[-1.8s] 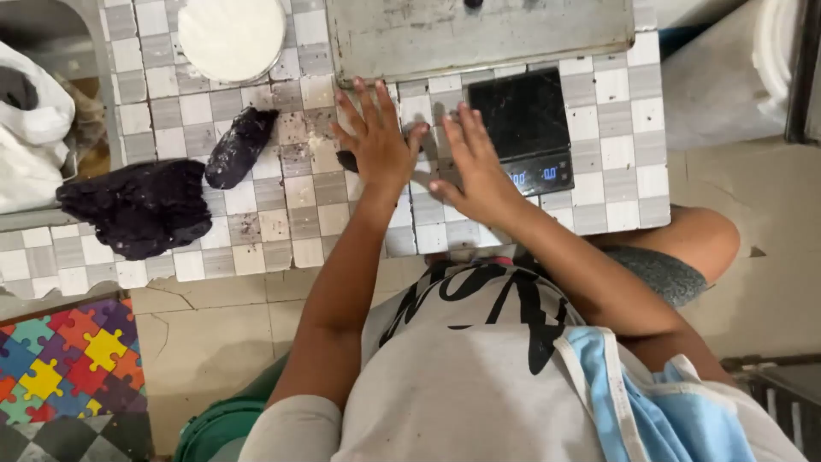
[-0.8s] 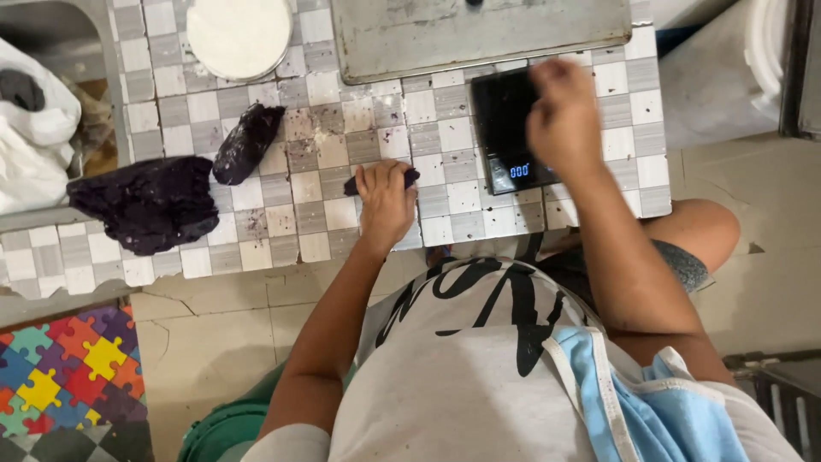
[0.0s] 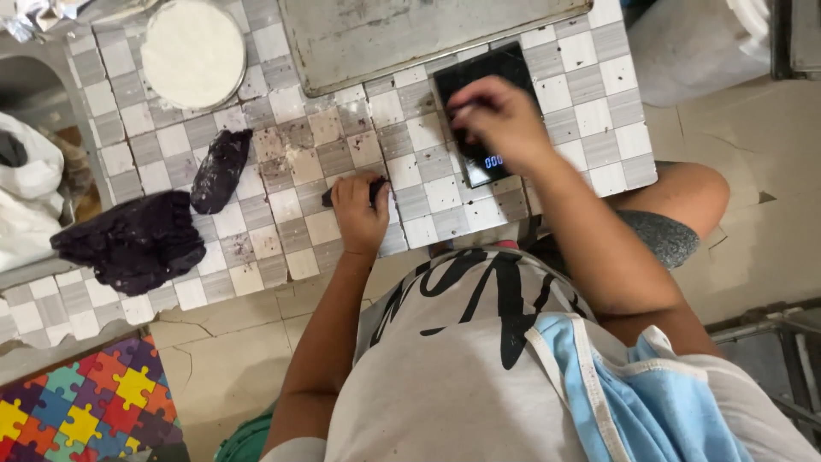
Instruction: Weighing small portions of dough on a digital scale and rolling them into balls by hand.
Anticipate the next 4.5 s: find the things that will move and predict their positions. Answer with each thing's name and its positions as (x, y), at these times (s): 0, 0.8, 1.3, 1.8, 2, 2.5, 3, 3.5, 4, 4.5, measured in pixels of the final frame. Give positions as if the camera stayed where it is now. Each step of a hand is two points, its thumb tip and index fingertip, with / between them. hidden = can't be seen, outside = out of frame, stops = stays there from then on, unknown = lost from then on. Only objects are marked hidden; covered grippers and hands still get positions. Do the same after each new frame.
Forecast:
oval purple dough ball: (458, 112) (507, 102) (553, 103) (553, 103) (553, 103) (528, 100) (508, 116) (484, 135) (456, 158) hidden
left hand: (383, 186)/(377, 180) (424, 158)/(399, 126) (411, 98)/(492, 90) (389, 211)/(431, 123) (381, 172)/(435, 92) (277, 97)/(323, 57) (412, 62)/(503, 36) (415, 89)/(483, 87) (463, 162)/(464, 158) (384, 189)/(378, 178)
right hand: (462, 116)/(457, 102) (486, 112)/(494, 93) (424, 121)/(420, 49) (393, 215)/(402, 112) (381, 226)/(368, 148) (514, 121)/(526, 84) (430, 177)/(429, 115) (423, 188)/(468, 78) (450, 172)/(450, 143) (470, 141)/(477, 95)

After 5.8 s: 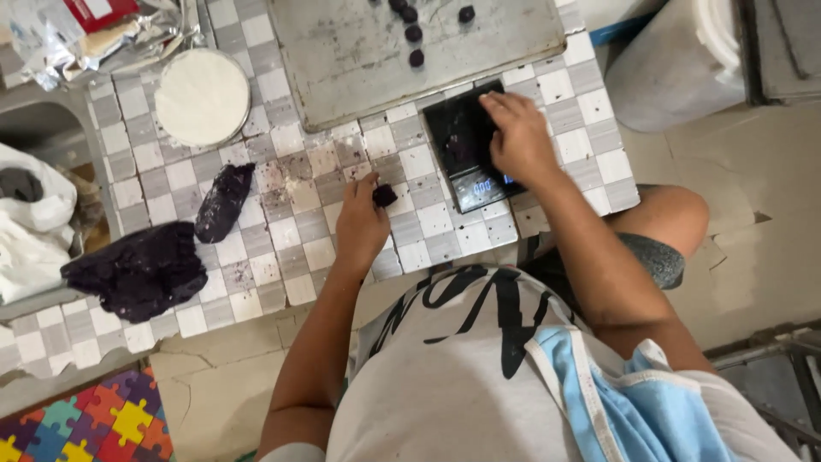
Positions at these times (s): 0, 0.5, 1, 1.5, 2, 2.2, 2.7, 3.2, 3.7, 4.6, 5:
small purple dough portion: hidden hidden hidden hidden (461, 132) (474, 155) (476, 144) (479, 133) (488, 131) (483, 145) (471, 136)
left hand: (378, 212)/(376, 175) (379, 141)/(446, 131) (254, 132)/(299, 91) (446, 175)/(440, 169) (391, 211)/(373, 194) (392, 208)/(373, 198) (388, 207)/(374, 204) (391, 203)/(383, 179) (429, 174)/(428, 163) (478, 158)/(482, 135) (479, 141)/(477, 128)
right hand: (493, 139)/(477, 107) (391, 239)/(385, 154) (452, 75)/(471, 31) (437, 182)/(435, 168) (462, 166)/(459, 134) (395, 211)/(391, 176) (425, 167)/(419, 158) (474, 149)/(487, 123) (444, 179)/(440, 161) (491, 139)/(488, 126) (538, 120)/(534, 106)

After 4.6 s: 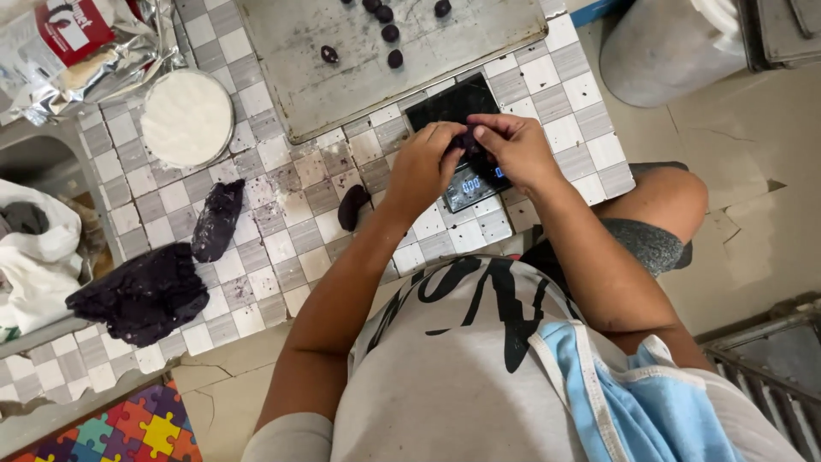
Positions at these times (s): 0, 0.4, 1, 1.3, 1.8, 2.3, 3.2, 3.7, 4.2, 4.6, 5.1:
thin purple dough log: (351, 207) (351, 207) (351, 207) (351, 207) (351, 207) (351, 207) (343, 198) (330, 187) (339, 186) stops
small purple dough portion: (467, 139) (452, 131) hidden hidden hidden (455, 128) (455, 128) (455, 128) (450, 119) (447, 112) (472, 121)
small purple dough portion: hidden (524, 112) (485, 138) (464, 153) (425, 180) (459, 180) (420, 181) hidden hidden hidden hidden
left hand: (464, 152)/(465, 129) (462, 135)/(459, 122) (381, 134)/(455, 100) (355, 189)/(420, 126) (353, 149)/(440, 130) (454, 187)/(456, 177) (349, 208)/(338, 186) (405, 212)/(406, 214) (334, 189)/(326, 173) (351, 200)/(326, 174) (362, 192)/(319, 160)
right hand: (476, 131)/(472, 118) (522, 107)/(516, 93) (351, 174)/(409, 134) (370, 231)/(412, 129) (409, 129)/(399, 75) (445, 199)/(443, 163) (420, 194)/(415, 171) (388, 235)/(381, 198) (477, 135)/(465, 116) (445, 106)/(444, 88) (472, 132)/(468, 118)

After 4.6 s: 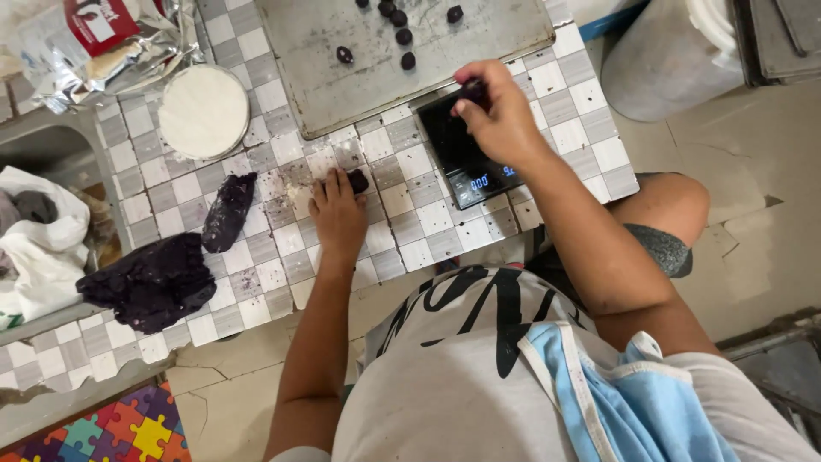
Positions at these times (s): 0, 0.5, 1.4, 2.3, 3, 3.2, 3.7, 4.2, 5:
thin purple dough log: (353, 182) (355, 177) (348, 169) (348, 169) (400, 188) (403, 197) (366, 182) (392, 189) (371, 199)
small purple dough portion: (473, 92) (487, 115) hidden hidden hidden hidden hidden hidden hidden
small purple dough ball: hidden hidden hidden hidden hidden (451, 171) hidden hidden (517, 122)
left hand: (362, 194)/(338, 168) (376, 183)/(335, 151) (262, 84)/(284, 47) (351, 135)/(389, 88) (410, 193)/(404, 183) (417, 192)/(409, 183) (366, 167)/(364, 161) (403, 192)/(375, 161) (381, 198)/(367, 174)
right hand: (461, 100)/(461, 83) (483, 132)/(480, 118) (474, 78)/(488, 30) (492, 43)/(555, 4) (397, 194)/(392, 177) (436, 176)/(428, 166) (532, 82)/(509, 140) (437, 178)/(437, 126) (524, 94)/(511, 109)

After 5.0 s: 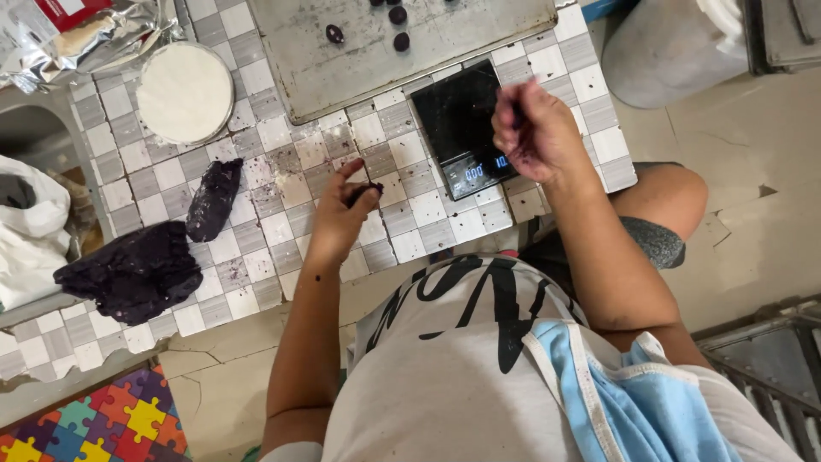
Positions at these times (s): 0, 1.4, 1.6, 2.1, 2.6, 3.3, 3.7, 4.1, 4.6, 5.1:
thin purple dough log: (363, 194) (355, 188) (359, 196) (356, 201) (361, 200) (360, 221) (348, 215) stops
small purple dough ball: (517, 115) hidden hidden (386, 24) stops
left hand: (374, 192)/(360, 166) (366, 191)/(361, 173) (368, 200)/(364, 181) (432, 192)/(429, 194) (368, 209)/(355, 191) (357, 224)/(348, 175) (377, 207)/(388, 154) (366, 145)/(436, 106) (313, 101)/(319, 79) (426, 165)/(423, 165)
right hand: (525, 85)/(512, 101) (452, 86)/(450, 89) (462, 121)/(459, 88) (413, 199)/(417, 187) (504, 109)/(497, 101) (477, 121)/(452, 100) (394, 198)/(400, 111) (385, 207)/(415, 112) (454, 127)/(454, 74) (421, 181)/(424, 164)

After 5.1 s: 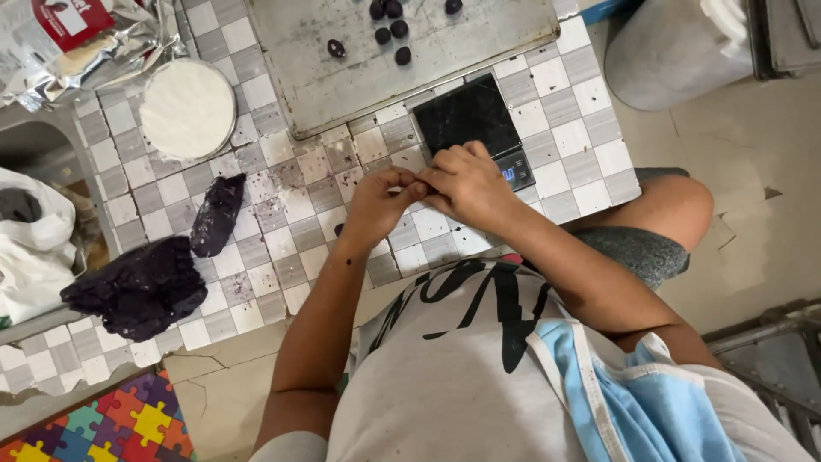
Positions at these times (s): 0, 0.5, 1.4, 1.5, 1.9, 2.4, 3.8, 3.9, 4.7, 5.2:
thin purple dough log: (340, 230) (356, 241) (365, 187) (366, 180) (366, 180) (366, 180) (366, 180) (366, 180) (378, 173) (389, 159)
left hand: (426, 184)/(423, 184) (363, 253)/(355, 229) (336, 145)/(376, 119) (334, 131)/(390, 99) (345, 205)/(379, 113) (221, 57)/(163, 34) (280, 160)/(253, 159) (256, 177)/(220, 192) (401, 165)/(397, 158) (362, 153)/(387, 111)
right hand: (421, 198)/(424, 182) (500, 121)/(506, 96) (403, 191)/(396, 162) (388, 195)/(367, 135) (356, 170)/(402, 120) outside (467, 180)/(478, 120) (470, 181)/(479, 124) (437, 166)/(430, 127) (402, 103)/(403, 51)

